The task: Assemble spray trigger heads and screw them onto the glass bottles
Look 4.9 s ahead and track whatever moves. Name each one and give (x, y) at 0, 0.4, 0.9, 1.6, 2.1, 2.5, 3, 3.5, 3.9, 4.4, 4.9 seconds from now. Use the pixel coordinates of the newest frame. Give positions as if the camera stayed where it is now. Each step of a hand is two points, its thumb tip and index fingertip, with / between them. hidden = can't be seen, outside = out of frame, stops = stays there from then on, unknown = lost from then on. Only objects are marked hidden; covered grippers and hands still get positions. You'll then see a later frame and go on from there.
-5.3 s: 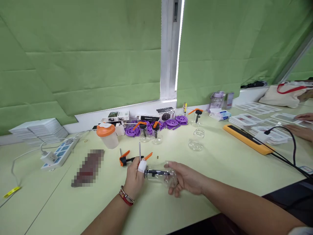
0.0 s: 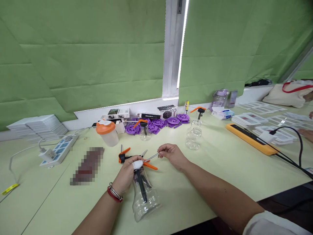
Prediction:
clear glass bottle: (145, 197) (146, 188) (157, 161) (157, 166) (159, 175) (165, 177) (203, 155) (204, 146) (204, 143) stops
clear glass bottle: (145, 134) (145, 134) (145, 134) (145, 134) (145, 134) (145, 134) (145, 134) (145, 134) (145, 134) (144, 135) (145, 145)
black and orange spray trigger head: (138, 167) (134, 163) (136, 164) (135, 167) (138, 169) (142, 172) (141, 174) (136, 177) (133, 176) stops
black and orange spray trigger head: (143, 123) (143, 123) (143, 123) (143, 123) (143, 123) (143, 123) (143, 123) (143, 123) (143, 123) (143, 124) (133, 138)
black plastic pump tube: hidden hidden hidden hidden hidden hidden hidden hidden (144, 131) (144, 146) (143, 165)
left hand: (144, 161)/(145, 162) (138, 157)/(139, 156) (139, 156)/(139, 157) (139, 155)/(141, 161) (141, 156)/(141, 163) (145, 157)/(144, 166) (146, 162)/(143, 170) (135, 163)/(132, 172) (131, 164)/(128, 171) (132, 158)/(128, 161) (135, 158)/(122, 144)
right hand: (160, 152)/(159, 151) (161, 157)/(159, 158) (165, 147)/(157, 155) (167, 168)/(161, 151) (165, 171)/(159, 158) (171, 187)/(168, 194) (201, 165)/(208, 151) (200, 155)/(206, 145) (183, 145)/(194, 126) (142, 132)/(146, 123) (135, 148)/(141, 140)

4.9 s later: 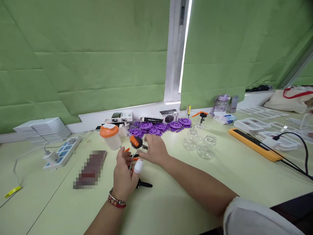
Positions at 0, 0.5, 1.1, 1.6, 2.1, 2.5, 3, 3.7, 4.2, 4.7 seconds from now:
clear glass bottle: (148, 149) (150, 205) (151, 197) (152, 197) (152, 195) (151, 194) (151, 194) (156, 187) (156, 178) (160, 168)
black and orange spray trigger head: (137, 142) (142, 170) (145, 166) (146, 166) (146, 166) (144, 165) (144, 165) (140, 165) stops
black plastic pump tube: (147, 168) (146, 196) (147, 192) (147, 192) (147, 191) (146, 191) (146, 190) (149, 184) (149, 177) (153, 168)
left hand: (139, 161)/(126, 147) (143, 166)/(144, 159) (146, 164)/(148, 157) (148, 164)/(150, 157) (147, 163)/(149, 158) (146, 162)/(148, 157) (146, 161)/(148, 157) (143, 161)/(143, 156) (139, 157)/(139, 153) (139, 158)/(141, 160)
right hand: (139, 151)/(144, 143) (162, 148)/(161, 159) (162, 155)/(163, 155) (163, 152)/(165, 159) (163, 154)/(165, 158) (164, 157)/(164, 155) (165, 152)/(165, 152) (162, 157)/(161, 160) (165, 151)/(164, 155) (161, 163)/(158, 160)

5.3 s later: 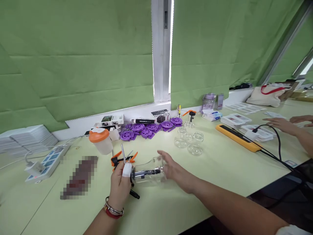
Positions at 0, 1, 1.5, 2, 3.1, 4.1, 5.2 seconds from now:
clear glass bottle: (152, 172) (158, 181) (181, 163) (186, 146) (189, 141) stops
black and orange spray trigger head: (130, 174) (135, 177) (130, 173) (133, 175) (144, 175) (144, 170) (147, 171)
black plastic pump tube: (151, 172) (154, 181) (147, 171) (151, 176) (157, 199) (166, 170) (160, 167)
left hand: (131, 164)/(133, 170) (138, 167)/(136, 175) (129, 162)/(131, 168) (134, 164)/(135, 168) (145, 172)/(146, 164) (146, 180)/(141, 162) (150, 172)/(150, 169)
right hand: (162, 174)/(154, 160) (162, 188)/(156, 170) (184, 174)/(184, 158) (184, 154)/(189, 143) (154, 171)/(157, 179) (161, 173)/(164, 183) (158, 170)/(157, 161)

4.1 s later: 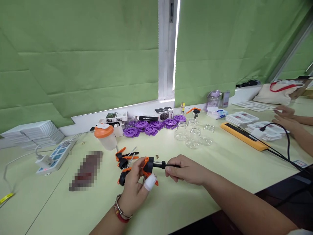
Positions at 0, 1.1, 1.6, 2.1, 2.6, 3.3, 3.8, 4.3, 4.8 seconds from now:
black plastic pump tube: (171, 166) (164, 164) (162, 163) (162, 163) (162, 162) (162, 162) (162, 162) stops
left hand: (151, 175)/(146, 157) (155, 168)/(154, 165) (155, 167)/(154, 168) (155, 167)/(155, 168) (155, 167)/(154, 168) (154, 166)/(153, 168) stops
right hand: (166, 169)/(169, 179) (162, 167)/(161, 157) (160, 166)/(160, 162) (160, 166)/(160, 162) (159, 166)/(160, 162) (159, 166)/(160, 161) (159, 166)/(161, 161) stops

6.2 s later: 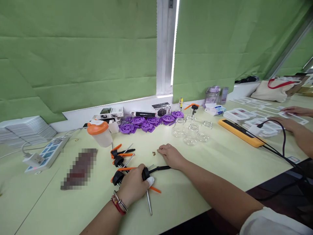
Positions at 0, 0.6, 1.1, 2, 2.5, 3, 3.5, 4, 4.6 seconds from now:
black and orange spray trigger head: (146, 174) (141, 169) (143, 166) stops
black plastic pump tube: (163, 168) (163, 168) (168, 155) (170, 150) (166, 149) stops
left hand: (152, 178)/(146, 177) (142, 172)/(139, 170) (156, 170)/(161, 166) (157, 154)/(159, 158) (160, 146)/(162, 149) (159, 145)/(162, 148) (162, 144)/(163, 146) (163, 144)/(166, 146) (155, 141)/(162, 139)
right hand: (162, 153)/(156, 155) (166, 172)/(165, 164) (172, 158)/(169, 157) (172, 150)/(170, 149) (171, 149)/(166, 148) (171, 149)/(166, 147) (172, 150)/(168, 144) stops

